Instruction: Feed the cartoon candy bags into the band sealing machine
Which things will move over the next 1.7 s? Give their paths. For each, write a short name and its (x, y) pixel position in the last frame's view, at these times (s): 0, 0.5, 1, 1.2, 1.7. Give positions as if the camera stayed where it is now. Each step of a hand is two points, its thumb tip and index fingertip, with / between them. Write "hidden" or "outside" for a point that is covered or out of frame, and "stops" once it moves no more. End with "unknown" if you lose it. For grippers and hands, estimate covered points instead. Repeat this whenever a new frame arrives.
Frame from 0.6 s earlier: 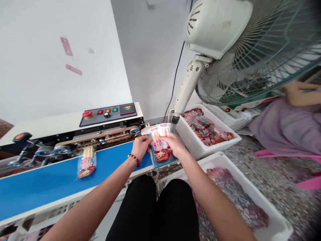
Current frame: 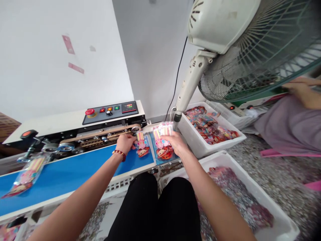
cartoon candy bag: (141, 144) (100, 156) (100, 156) (100, 156) hidden
cartoon candy bag: hidden hidden (139, 143) (124, 149) (82, 162)
left hand: (135, 138)/(135, 142) (153, 138)/(154, 142) (134, 139)/(134, 142) (127, 143)/(121, 140) (150, 136)/(150, 140)

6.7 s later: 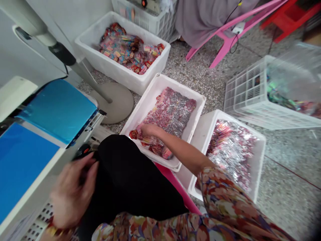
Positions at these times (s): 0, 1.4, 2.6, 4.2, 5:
cartoon candy bag: hidden (101, 143) (90, 158) hidden hidden
stack of cartoon candy bags: hidden hidden (146, 137) (48, 102) (46, 108)
left hand: (107, 160)/(104, 145) (108, 147)/(102, 142) (96, 163)/(90, 156) (19, 105)/(33, 109) (1, 124)/(7, 132)
right hand: (144, 137)/(144, 136) (155, 149)/(157, 148) (151, 140)/(148, 137) (18, 105)/(30, 93) (20, 108)/(28, 100)

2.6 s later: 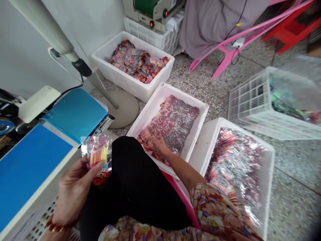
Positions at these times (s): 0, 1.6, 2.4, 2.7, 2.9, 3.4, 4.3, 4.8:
stack of cartoon candy bags: (149, 142) (70, 107) (67, 112) (59, 113) (58, 118) (63, 113) (63, 117) (64, 117)
cartoon candy bag: hidden hidden (41, 128) (33, 146) outside outside outside hidden
cartoon candy bag: hidden hidden hidden hidden hidden (36, 128) outside outside
left hand: (103, 163)/(98, 156) (49, 109)/(57, 113) (30, 124)/(33, 131) (10, 144)/(17, 151) outside (34, 126)/(37, 132) (35, 120)/(40, 129) outside
right hand: (154, 145)/(151, 142) (49, 109)/(58, 99) (48, 111)/(54, 105) (41, 114)/(47, 108) (38, 118)/(40, 111) (39, 115)/(47, 109) (38, 116)/(46, 109) (39, 117)/(49, 110)

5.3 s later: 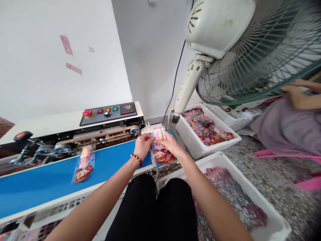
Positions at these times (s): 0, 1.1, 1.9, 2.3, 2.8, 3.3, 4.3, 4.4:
left hand: (156, 136)/(153, 140) (156, 135)/(153, 133) (156, 134)/(151, 135) (156, 140)/(151, 141) (160, 139)/(152, 139) (158, 140)/(152, 141) (152, 138)/(149, 140) (149, 138)/(146, 139)

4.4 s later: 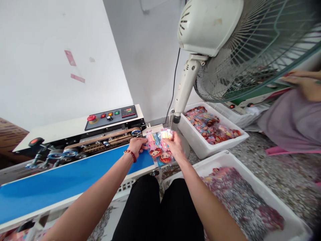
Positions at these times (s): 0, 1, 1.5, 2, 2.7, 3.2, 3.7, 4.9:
stack of cartoon candy bags: (167, 146) (159, 147) (164, 146) hidden hidden hidden hidden hidden
cartoon candy bag: (153, 144) (90, 165) (90, 165) (90, 165) hidden hidden hidden hidden
cartoon candy bag: hidden hidden (154, 147) (124, 154) (63, 175) hidden hidden hidden
cartoon candy bag: hidden hidden hidden (160, 148) (152, 145) (116, 153) hidden hidden
left hand: (150, 139)/(147, 141) (152, 142)/(151, 145) (147, 141)/(147, 145) (123, 145)/(121, 145) (146, 140)/(145, 143) unknown
right hand: (163, 138)/(166, 136) (156, 140)/(160, 135) (160, 140)/(163, 136) (158, 139)/(159, 138) (163, 141)/(163, 137) (205, 198)/(202, 196) (197, 201)/(196, 201) (189, 226)/(192, 225)

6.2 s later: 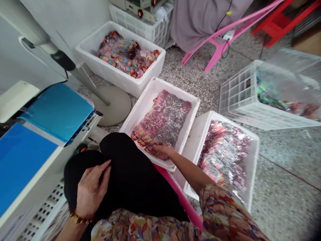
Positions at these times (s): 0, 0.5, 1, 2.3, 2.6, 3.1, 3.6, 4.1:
stack of cartoon candy bags: (152, 147) (151, 147) (150, 146) (144, 121) (112, 134) (54, 119) (45, 111) (44, 111)
left hand: (110, 171)/(112, 161) (110, 170)/(112, 161) (111, 169)/(112, 161) (113, 144)/(107, 130) (116, 137)/(119, 123) (46, 121)/(57, 113) (19, 111)/(34, 115) (14, 113)/(27, 119)
right hand: (157, 157)/(155, 150) (149, 151)/(151, 148) (148, 149)/(150, 147) (157, 121)/(150, 117) (124, 120)/(111, 114) (47, 126)/(49, 114) (20, 110)/(32, 99) (20, 112)/(30, 97)

